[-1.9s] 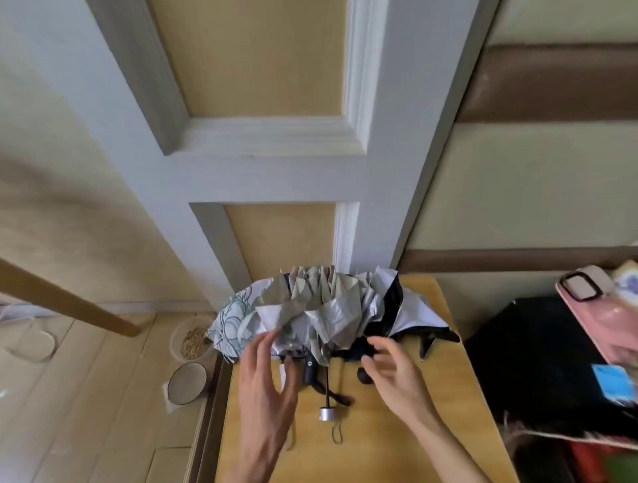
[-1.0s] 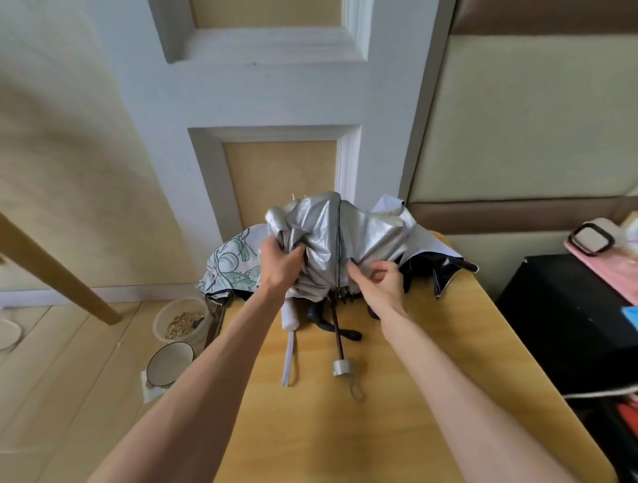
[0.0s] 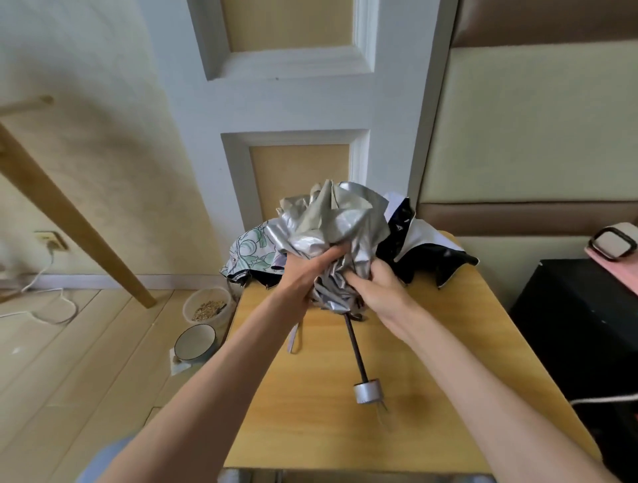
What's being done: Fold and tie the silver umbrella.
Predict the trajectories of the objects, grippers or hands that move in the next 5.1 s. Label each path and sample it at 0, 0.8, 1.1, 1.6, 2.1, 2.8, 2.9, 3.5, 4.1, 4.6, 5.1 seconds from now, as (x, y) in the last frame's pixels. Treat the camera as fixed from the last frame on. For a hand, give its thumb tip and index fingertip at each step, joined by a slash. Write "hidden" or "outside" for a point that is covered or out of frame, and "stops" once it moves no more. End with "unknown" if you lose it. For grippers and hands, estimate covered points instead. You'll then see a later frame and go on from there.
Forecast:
silver folding umbrella: (333, 254) (323, 276) (318, 275) (329, 283) (320, 290) (315, 289) (318, 287) (316, 283) (318, 288) (286, 275) (288, 276)
left hand: (350, 247)/(335, 240) (344, 281)/(336, 276) (322, 276)/(313, 270) (344, 288)/(339, 280) (341, 283)/(333, 271) (326, 271)/(334, 282) (334, 279)/(337, 285) (329, 283)/(322, 278) (347, 292)/(337, 283) (313, 265)/(305, 265) (311, 276)/(311, 276)
right hand: (339, 265)/(334, 260) (334, 306)/(347, 313) (332, 282)/(335, 292) (325, 276)/(337, 259) (309, 297)/(322, 267) (316, 297)/(321, 274) (322, 289)/(330, 280) (332, 282)/(338, 262) (334, 295)/(321, 281) (320, 296)/(319, 284) (329, 284)/(322, 284)

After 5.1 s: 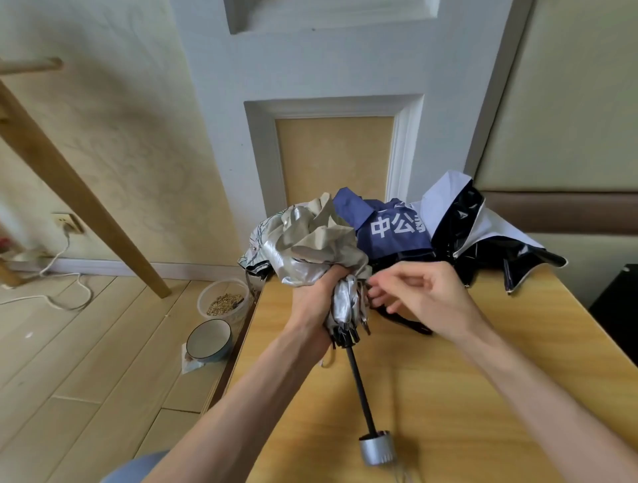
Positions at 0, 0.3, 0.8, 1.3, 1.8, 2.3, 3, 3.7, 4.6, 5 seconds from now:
silver folding umbrella: (324, 269) (357, 274) (393, 295) (360, 266) (283, 254) (289, 265) (292, 262) (342, 260) (408, 283) (385, 300)
left hand: (351, 271)/(350, 270) (384, 288)/(377, 280) (441, 327)/(411, 308) (395, 283)/(389, 295) (314, 242)/(318, 256) (335, 240)/(346, 252) (348, 255)/(350, 273) (381, 293)/(377, 283) (464, 322)/(355, 229) (422, 326)/(401, 307)
right hand: (378, 282)/(368, 282) (362, 266)/(407, 205) (382, 252)/(408, 225) (368, 263)/(391, 208) (368, 415)/(326, 288) (351, 310)/(360, 266) (339, 302)/(341, 279) (366, 290)/(351, 267) (384, 264)/(385, 251) (364, 269)/(351, 263)

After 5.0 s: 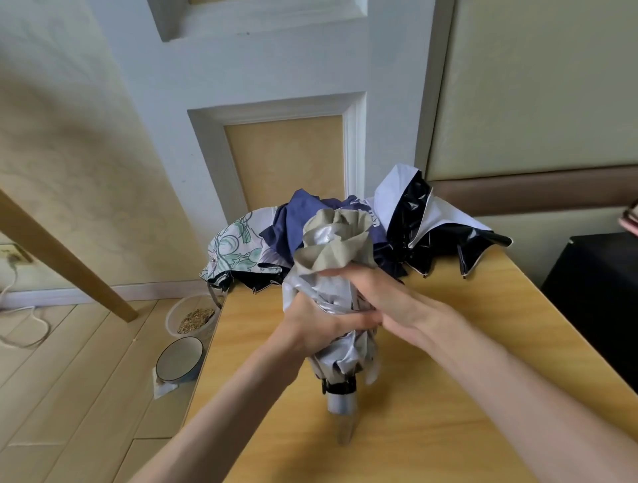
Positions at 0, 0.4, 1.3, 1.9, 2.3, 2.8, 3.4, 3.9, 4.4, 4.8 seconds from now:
silver folding umbrella: (337, 299) (336, 309) (245, 277) (236, 281) (225, 279) (231, 275) (230, 262) (218, 252) (226, 259) (224, 265)
left hand: (377, 319)/(358, 303) (364, 323)/(355, 314) (275, 263)/(275, 278) (275, 255)/(280, 273) (258, 260)/(258, 272) (276, 257)/(273, 271) (278, 246)/(280, 252) (259, 240)/(258, 257) (268, 245)/(264, 262) (270, 243)/(270, 257)
right hand: (308, 271)/(299, 266) (306, 274)/(348, 187) (288, 310)/(298, 261) (297, 310)/(295, 285) (280, 323)/(287, 287) (283, 337)/(294, 304) (294, 303)/(301, 311) (272, 329)/(273, 294) (283, 321)/(279, 288) (286, 321)/(285, 289)

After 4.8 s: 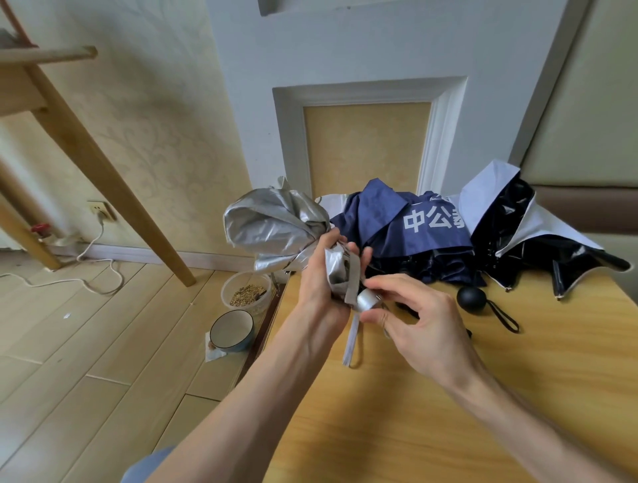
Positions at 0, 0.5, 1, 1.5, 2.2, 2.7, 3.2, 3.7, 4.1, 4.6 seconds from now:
silver folding umbrella: (304, 247) (318, 239) (330, 241) (372, 253) (306, 244) (318, 247) (317, 240) (316, 243) (306, 234) (307, 238)
left hand: (350, 231)/(350, 246) (363, 240)/(362, 257) (372, 243)/(370, 250) (414, 259)/(410, 282) (347, 233)/(348, 252) (364, 239)/(361, 259) (356, 237)/(349, 255) (355, 240)/(348, 262) (343, 226)/(341, 242) (346, 230)/(346, 251)
right hand: (362, 315)/(364, 281) (362, 300)/(368, 275) (380, 289)/(377, 284) (407, 257)/(395, 243) (354, 308)/(363, 293) (369, 310)/(374, 297) (360, 326)/(358, 286) (366, 320)/(369, 288) (362, 309)/(373, 285) (360, 313)/(362, 280)

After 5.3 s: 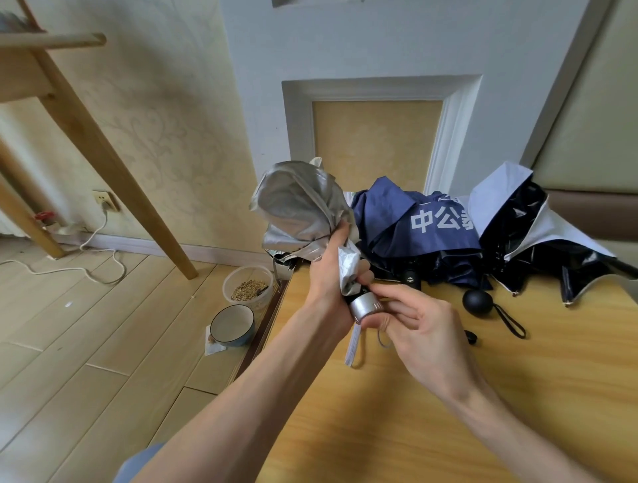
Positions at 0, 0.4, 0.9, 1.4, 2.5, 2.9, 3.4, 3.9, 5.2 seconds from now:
silver folding umbrella: (321, 231) (323, 241) (318, 239) (322, 240) (316, 236) (316, 238) (325, 243) (317, 238) (365, 244)
left hand: (357, 227)/(347, 260) (361, 238)/(358, 260) (356, 232)/(358, 260) (363, 228)/(362, 255) (350, 230)/(341, 261) (354, 235)/(347, 261) (361, 239)/(362, 264) (351, 228)/(359, 255) (411, 248)/(400, 277)
right hand: (370, 319)/(369, 285) (371, 320)/(368, 295) (361, 319)/(373, 298) (372, 295)/(362, 306) (352, 323)/(354, 300) (365, 311)/(362, 295) (367, 315)/(368, 302) (356, 314)/(365, 281) (392, 290)/(397, 282)

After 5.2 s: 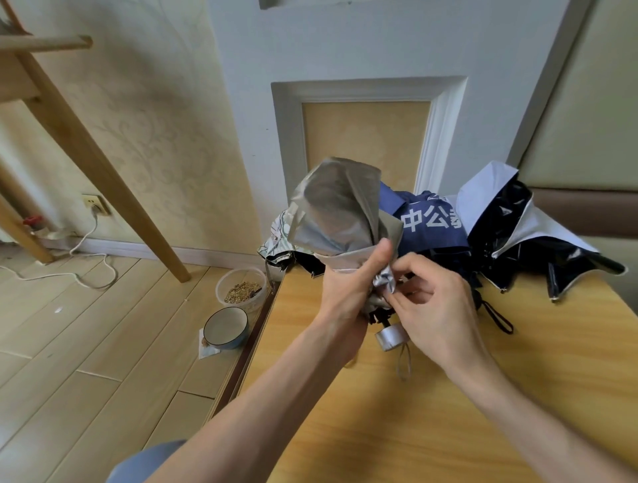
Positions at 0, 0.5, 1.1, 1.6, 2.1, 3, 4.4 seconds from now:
silver folding umbrella: (354, 244) (324, 238) (332, 242) (326, 240) (309, 231) (316, 233) (433, 278)
left hand: (399, 247)/(389, 275) (350, 235)/(344, 255) (367, 238)/(368, 257) (355, 241)/(345, 271) (331, 225)/(335, 245) (342, 227)/(352, 244) (490, 346)/(415, 255)
right hand: (381, 288)/(385, 280) (347, 324)/(359, 284) (371, 304)/(381, 295) (357, 311)/(367, 305) (354, 314)/(356, 282) (407, 268)/(388, 262) (415, 251)/(453, 242)

